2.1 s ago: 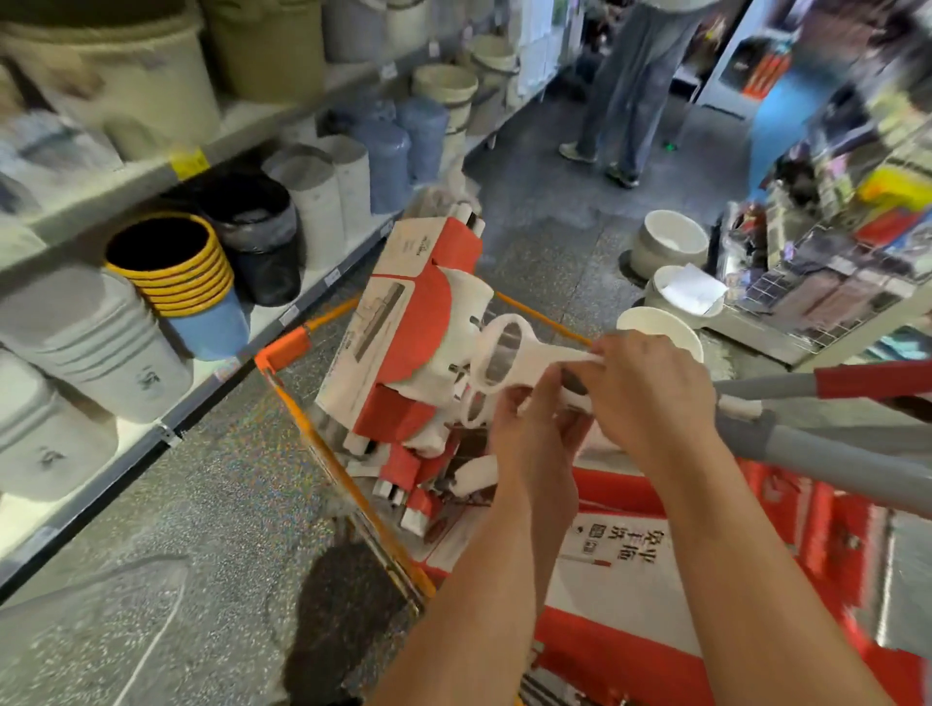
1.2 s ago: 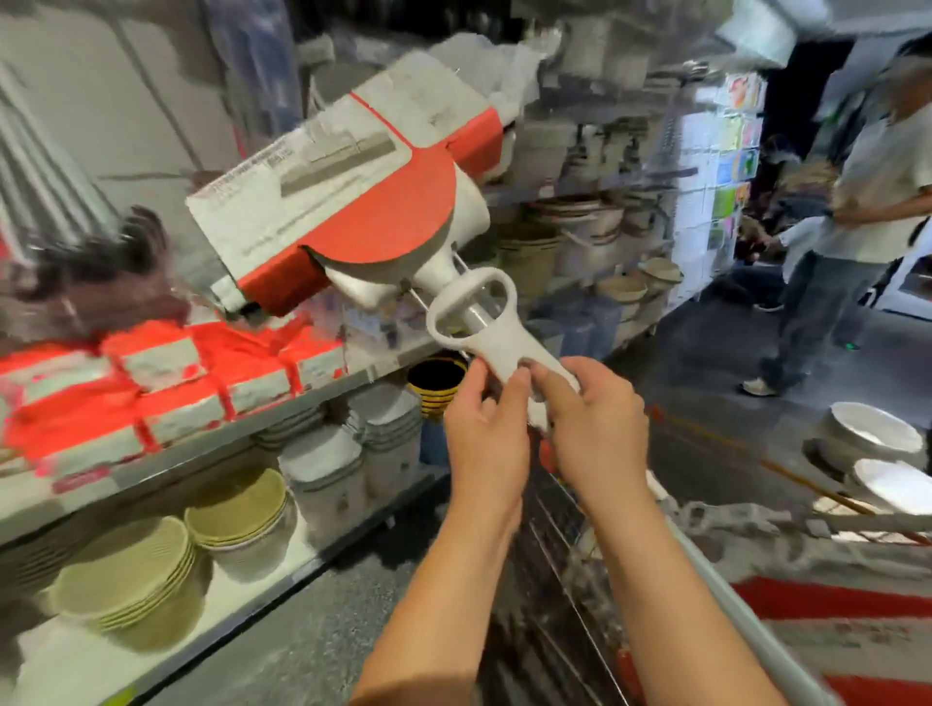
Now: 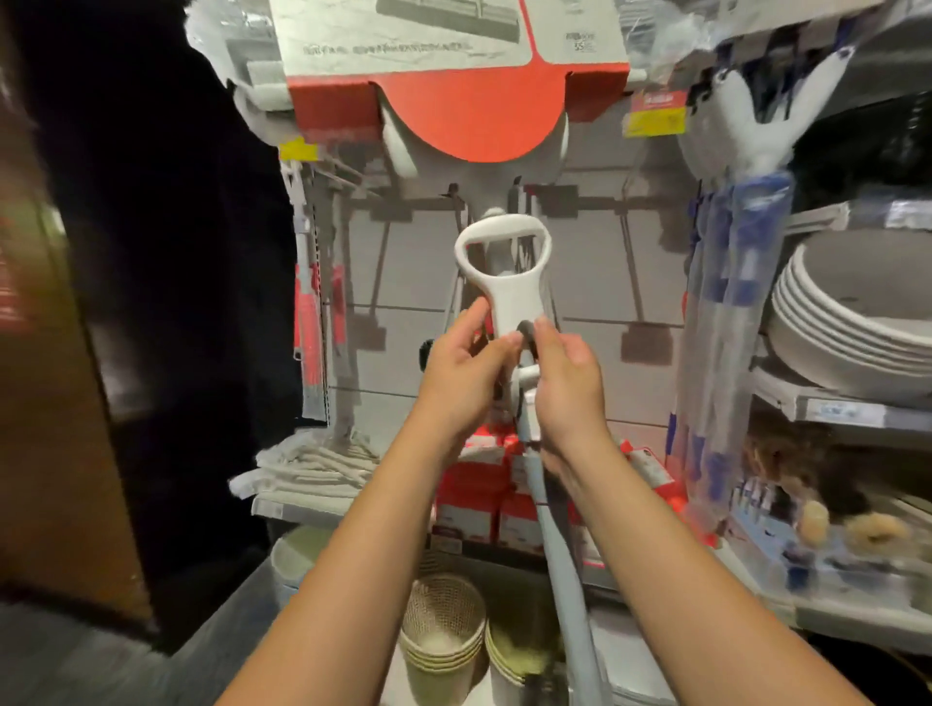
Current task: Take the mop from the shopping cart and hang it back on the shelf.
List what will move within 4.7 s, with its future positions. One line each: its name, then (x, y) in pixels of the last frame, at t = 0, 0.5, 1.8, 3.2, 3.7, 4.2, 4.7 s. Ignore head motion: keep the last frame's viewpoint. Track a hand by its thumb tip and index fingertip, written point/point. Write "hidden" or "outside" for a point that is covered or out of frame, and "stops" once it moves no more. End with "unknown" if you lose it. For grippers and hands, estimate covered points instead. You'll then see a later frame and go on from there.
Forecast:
sponge mop with rounded white head and bubble-wrapped red grip: (514, 303) (359, 191) (378, 108) (418, 105) (427, 123) (452, 143) (429, 282)
left hand: (515, 340)/(526, 299) (423, 230)/(438, 213) (434, 45)/(446, 63) (473, 39)/(480, 47) (486, 95)/(491, 95) (467, 132)/(471, 132) (445, 207)/(446, 192)
right hand: (528, 305)/(514, 339) (447, 206)/(438, 231) (454, 38)/(442, 69) (488, 38)/(482, 50) (495, 87)/(498, 104) (500, 124)/(495, 127) (485, 208)/(489, 208)

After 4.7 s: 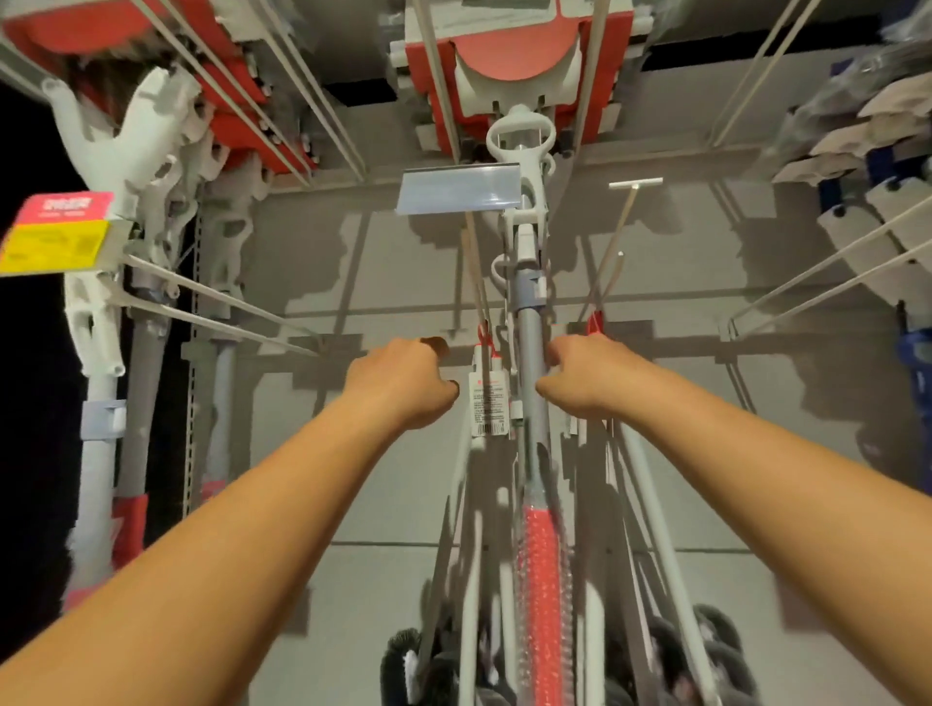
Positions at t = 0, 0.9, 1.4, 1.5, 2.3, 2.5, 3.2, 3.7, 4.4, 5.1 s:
left hand: (448, 376)/(444, 342) outside unknown
right hand: (545, 374)/(547, 373) outside unknown

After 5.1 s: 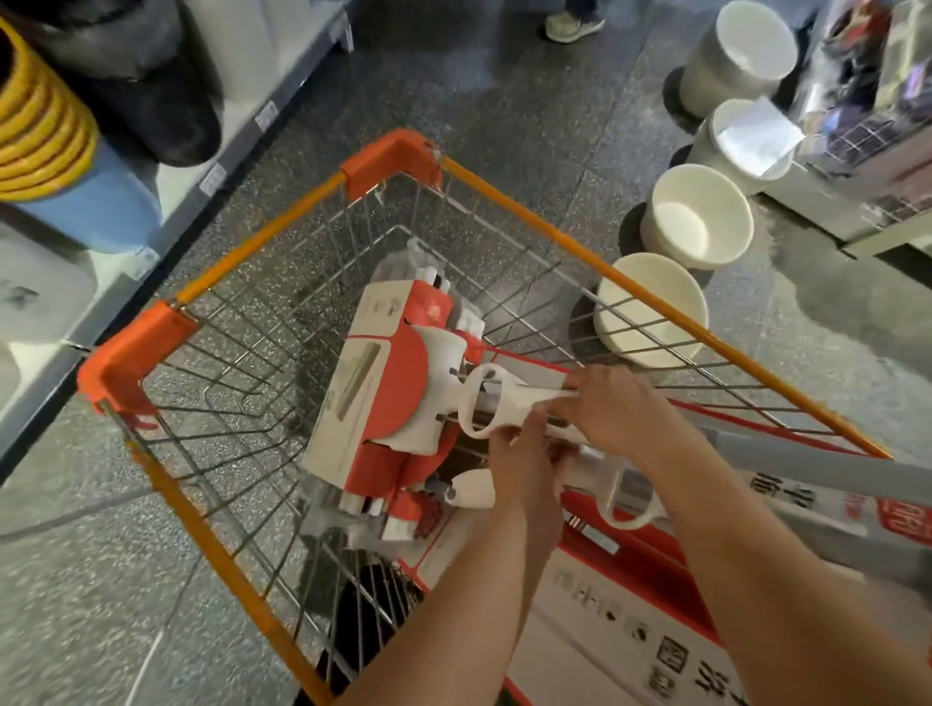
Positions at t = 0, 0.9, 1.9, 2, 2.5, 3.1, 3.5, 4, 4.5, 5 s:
sponge mop with rounded white head and red grip: (524, 403) (663, 437) hidden hidden hidden hidden hidden hidden hidden hidden
left hand: (543, 411)/(542, 415) outside unknown
right hand: (538, 394)/(562, 390) outside unknown

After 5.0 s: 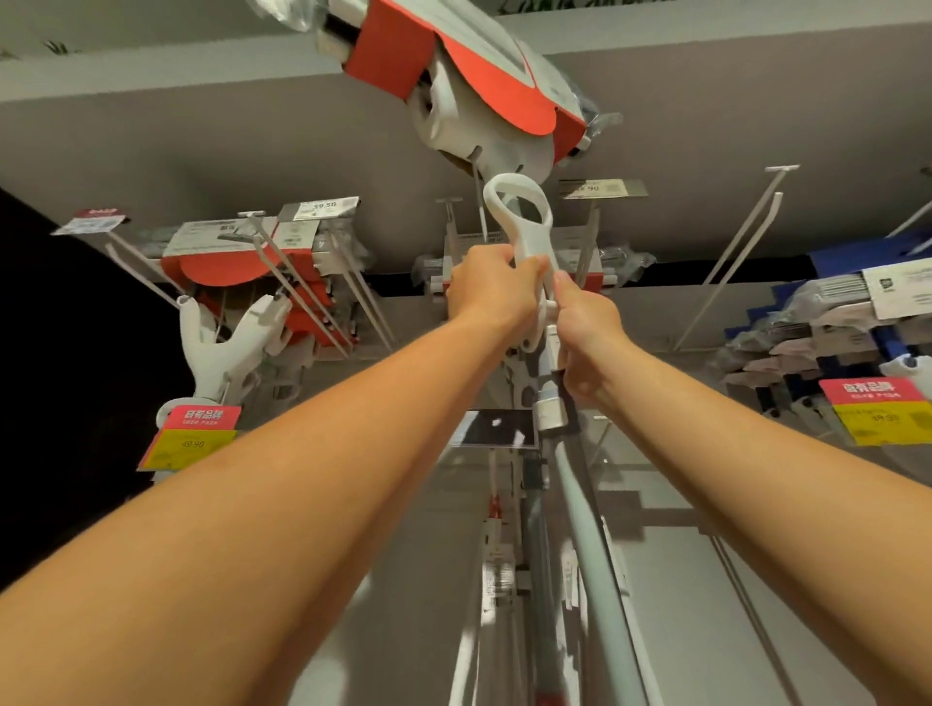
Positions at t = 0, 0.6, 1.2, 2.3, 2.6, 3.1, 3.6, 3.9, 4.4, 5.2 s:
sponge mop with rounded white head and red grip: (536, 250) (527, 297) (555, 307) (558, 309) (554, 320) (555, 320) (531, 346) (527, 353) (532, 358) (547, 397)
left hand: (540, 253)/(541, 276) (535, 303)/(533, 314) (562, 316)/(548, 320) (563, 301)/(554, 297) (545, 290)/(536, 292) (543, 284)/(553, 274) (508, 319)/(512, 319) (509, 323)/(514, 327) (494, 348)/(494, 343) (437, 441)/(438, 445)
right hand: (553, 270)/(534, 294) (544, 307)/(523, 324) (569, 321)/(549, 335) (564, 304)/(550, 334) (559, 308)/(540, 329) (551, 280)/(530, 299) (540, 317)/(538, 333) (535, 326)/(542, 359) (533, 365)/(543, 373) (563, 461)/(602, 478)

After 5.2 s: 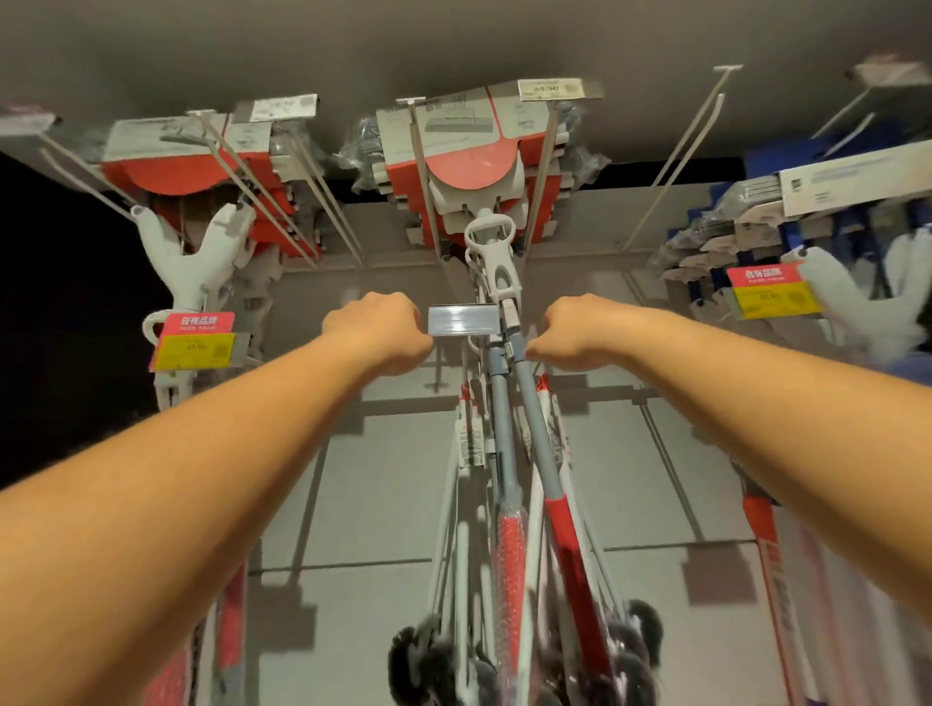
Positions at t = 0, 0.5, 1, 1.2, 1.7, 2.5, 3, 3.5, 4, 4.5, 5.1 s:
left hand: (418, 333)/(419, 338) (575, 543)/(545, 531) unknown
right hand: (524, 343)/(554, 354) (732, 584)/(784, 593) unknown

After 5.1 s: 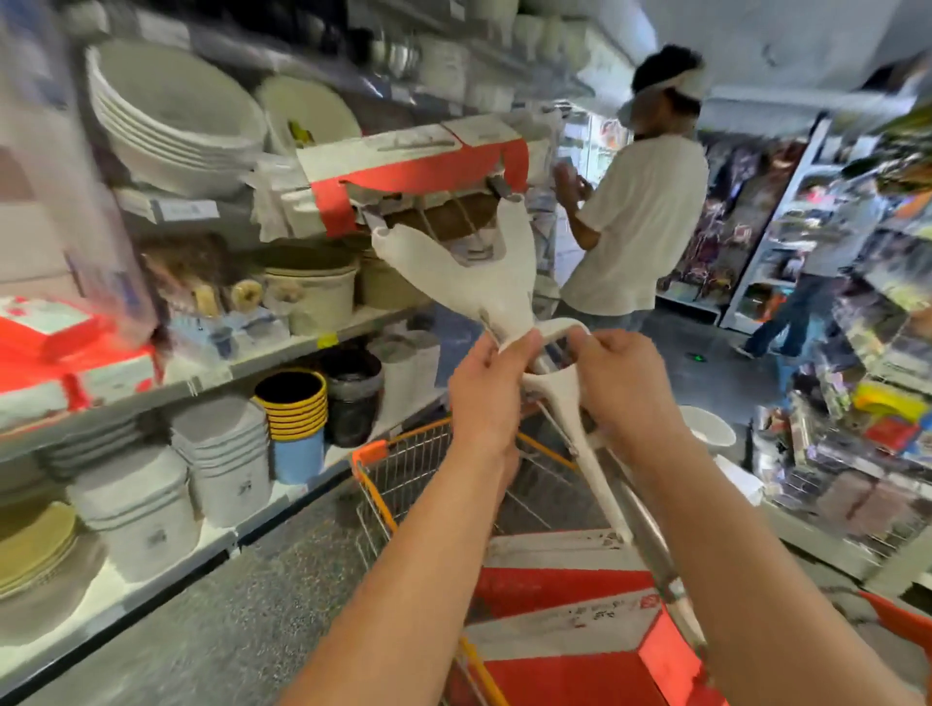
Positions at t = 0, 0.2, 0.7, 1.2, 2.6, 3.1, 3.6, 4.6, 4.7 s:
sponge mop with white Y-shaped head: (546, 371) (457, 330) outside hidden outside outside outside outside outside
left hand: (534, 335)/(536, 328) (446, 283)/(444, 271) outside unknown
right hand: (572, 326)/(573, 373) (486, 280)/(470, 325) outside unknown

